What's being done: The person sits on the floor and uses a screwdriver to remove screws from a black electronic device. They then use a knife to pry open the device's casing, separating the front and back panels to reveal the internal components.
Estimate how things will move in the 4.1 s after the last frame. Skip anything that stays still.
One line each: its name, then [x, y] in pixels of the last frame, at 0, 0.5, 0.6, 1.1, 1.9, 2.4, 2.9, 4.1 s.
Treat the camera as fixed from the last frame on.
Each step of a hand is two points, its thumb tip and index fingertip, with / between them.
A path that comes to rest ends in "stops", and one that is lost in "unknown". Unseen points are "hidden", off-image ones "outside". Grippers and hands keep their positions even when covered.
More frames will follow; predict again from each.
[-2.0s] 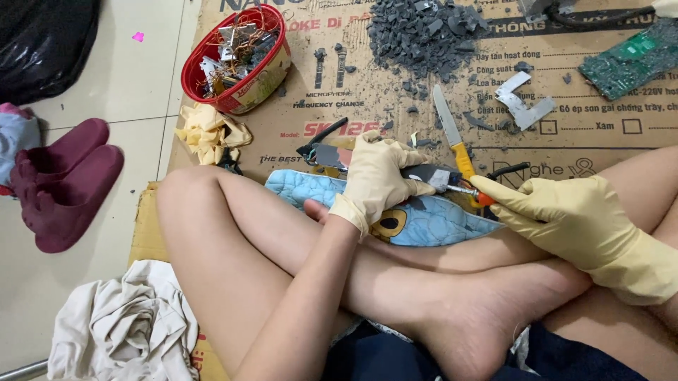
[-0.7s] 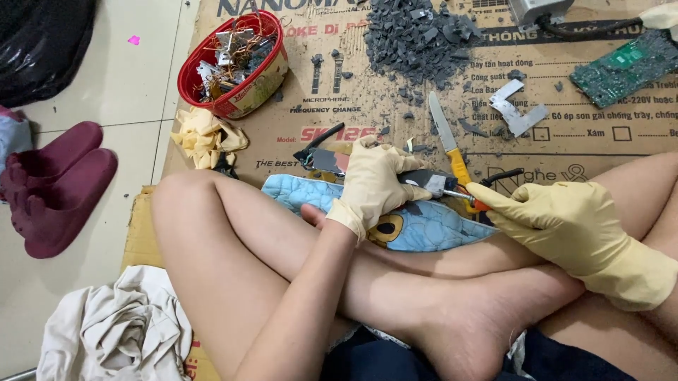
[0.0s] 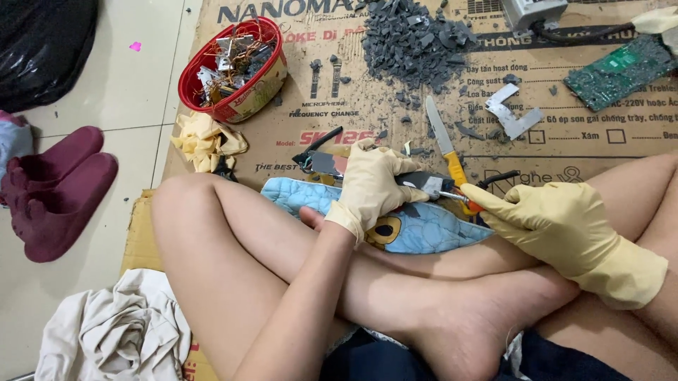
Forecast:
orange and blue screwdriver: [481, 205] [479, 212] [487, 208] [484, 207] [481, 208] [486, 196] [524, 151] [550, 159]
yellow-handled knife: [449, 153] [449, 153] [449, 153] [449, 153] [449, 153] [449, 153] [449, 153] [534, 76]
left hand: [423, 201]/[419, 167] [422, 200]/[418, 165] [421, 199]/[417, 166] [422, 199]/[418, 166] [423, 201]/[419, 168] [427, 199]/[421, 166] [436, 152]/[411, 168] [433, 208]/[415, 165]
right hand: [499, 211]/[463, 181] [491, 216]/[462, 188] [502, 217]/[477, 187] [499, 217]/[471, 187] [495, 215]/[467, 185] [491, 201]/[481, 174] [523, 156]/[527, 129] [509, 64]/[508, 67]

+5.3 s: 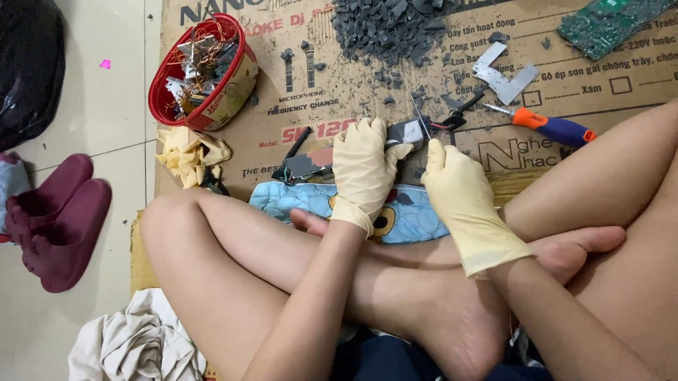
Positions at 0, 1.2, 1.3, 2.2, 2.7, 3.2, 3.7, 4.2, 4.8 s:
dark gray electronic device: [357, 150] [353, 152] [354, 154] [357, 152] [358, 154] [358, 152] [358, 150] [357, 151] [382, 135]
yellow-handled knife: [432, 142] [432, 147] [416, 150] [414, 161] [410, 152] [432, 122] [419, 159] [422, 149] [508, 128]
left hand: [410, 148]/[386, 133] [399, 156]/[370, 135] [401, 157]/[374, 135] [400, 156]/[374, 141] [395, 159]/[374, 143] [397, 156]/[374, 141] [398, 153]/[371, 140] [398, 151]/[373, 141] [409, 157]/[394, 122]
right hand: [436, 142]/[433, 169] [435, 144]/[434, 125] [414, 159]/[421, 127] [413, 167]/[415, 125] [407, 153]/[412, 115] [433, 137]/[436, 112] [420, 164]/[423, 119] [419, 157]/[421, 121] [518, 100]/[497, 99]

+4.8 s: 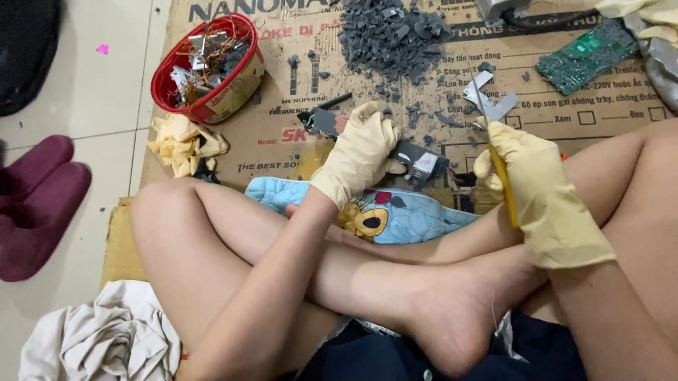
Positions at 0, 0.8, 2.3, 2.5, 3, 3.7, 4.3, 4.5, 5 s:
dark gray electronic device: [376, 143] [378, 129] [391, 101] [396, 103] [398, 104] [406, 105] [405, 106] [395, 110] [414, 110]
yellow-handled knife: [492, 143] [497, 142] [404, 146] [392, 145] [383, 154] [386, 153] [382, 147] [445, 109] [399, 158]
left hand: [400, 166]/[388, 132] [416, 129]/[349, 126] [342, 148]/[347, 145] [376, 154]/[359, 144] [374, 154]/[369, 156] [377, 161]/[370, 151] [375, 157]/[368, 150] [362, 164]/[364, 147] [398, 161]/[382, 154]
right hand: [501, 119]/[483, 118] [502, 119]/[495, 126] [404, 155]/[401, 131] [398, 150]/[400, 122] [385, 158]/[388, 117] [386, 162]/[385, 132] [378, 153]/[382, 139] [449, 121]/[450, 100] [401, 166]/[405, 121]

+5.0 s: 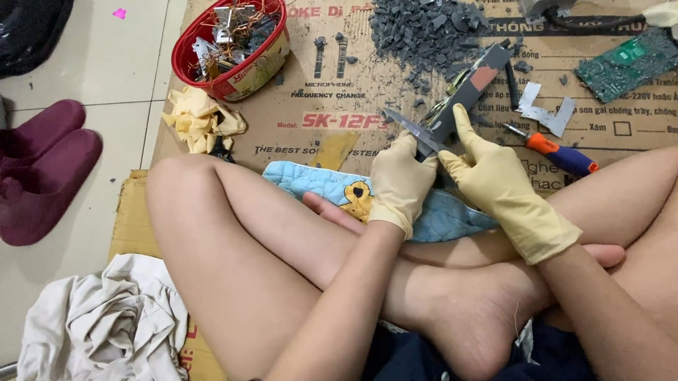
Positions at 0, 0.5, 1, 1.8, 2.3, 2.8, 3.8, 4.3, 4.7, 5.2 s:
dark gray electronic device: [461, 102] [459, 104] [461, 103] [455, 102] [455, 100] [458, 103] [457, 100] [458, 100] [455, 99] [443, 95]
yellow-handled knife: [442, 151] [444, 148] [443, 133] [471, 121] [461, 139] [453, 141] [458, 124] [457, 119] [451, 116] [558, 76]
left hand: [437, 154]/[419, 146] [436, 157]/[418, 130] [437, 158]/[416, 133] [427, 153]/[409, 131] [430, 151]/[412, 144] [432, 159]/[414, 139] [439, 161]/[416, 141] [439, 159]/[417, 138] [438, 159]/[417, 142] [413, 152]/[402, 139]
right hand: [444, 160]/[452, 113] [448, 158]/[447, 114] [443, 139]/[444, 97] [477, 134]/[475, 92] [468, 146]/[459, 111] [457, 150]/[453, 106] [457, 129]/[466, 84] [455, 129]/[461, 89] [450, 125]/[451, 98] [562, 83]/[561, 60]

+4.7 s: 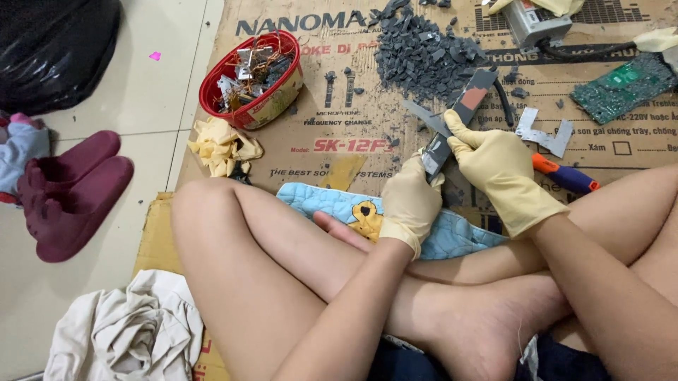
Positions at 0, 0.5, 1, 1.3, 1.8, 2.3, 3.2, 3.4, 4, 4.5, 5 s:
dark gray electronic device: [457, 123] [443, 120] [446, 134] [445, 134] [448, 130] [447, 131] [427, 141] [429, 142] [430, 140] [431, 139] [435, 142]
yellow-handled knife: [452, 139] [552, 101] [467, 156] [443, 164] [451, 169] [454, 156] [440, 179] [441, 176] [446, 166] [451, 148] [442, 162]
left hand: [443, 179]/[422, 163] [416, 172]/[406, 160] [426, 181]/[397, 178] [435, 179]/[415, 169] [427, 174]/[415, 171] [427, 175]/[416, 167] [416, 171]/[406, 169] [412, 170]/[401, 170] [424, 175]/[409, 167] [425, 174]/[411, 169] [426, 179]/[410, 175]
right hand: [451, 147]/[452, 122] [557, 107]/[555, 86] [462, 165]/[473, 182] [449, 165]/[471, 191] [445, 171]/[467, 188] [448, 154]/[471, 171] [433, 176]/[451, 188] [435, 176]/[456, 189] [435, 165]/[455, 176] [439, 145]/[458, 163] [436, 149]/[446, 168]

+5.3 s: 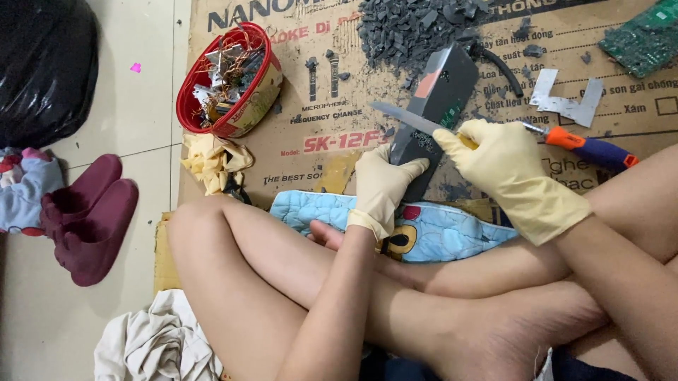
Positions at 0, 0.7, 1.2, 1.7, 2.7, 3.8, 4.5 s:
dark gray electronic device: [431, 120] [434, 121] [432, 119] [430, 122] [422, 122] [431, 134] [427, 133]
yellow-handled knife: [449, 134] [453, 104] [495, 49] [447, 145] [436, 137] [445, 147] [446, 150]
right hand: [440, 129]/[465, 150] [441, 109]/[463, 111] [500, 49]/[505, 80] [439, 135]/[461, 158] [423, 138]/[450, 150] [430, 148]/[465, 162] [433, 149]/[471, 169]

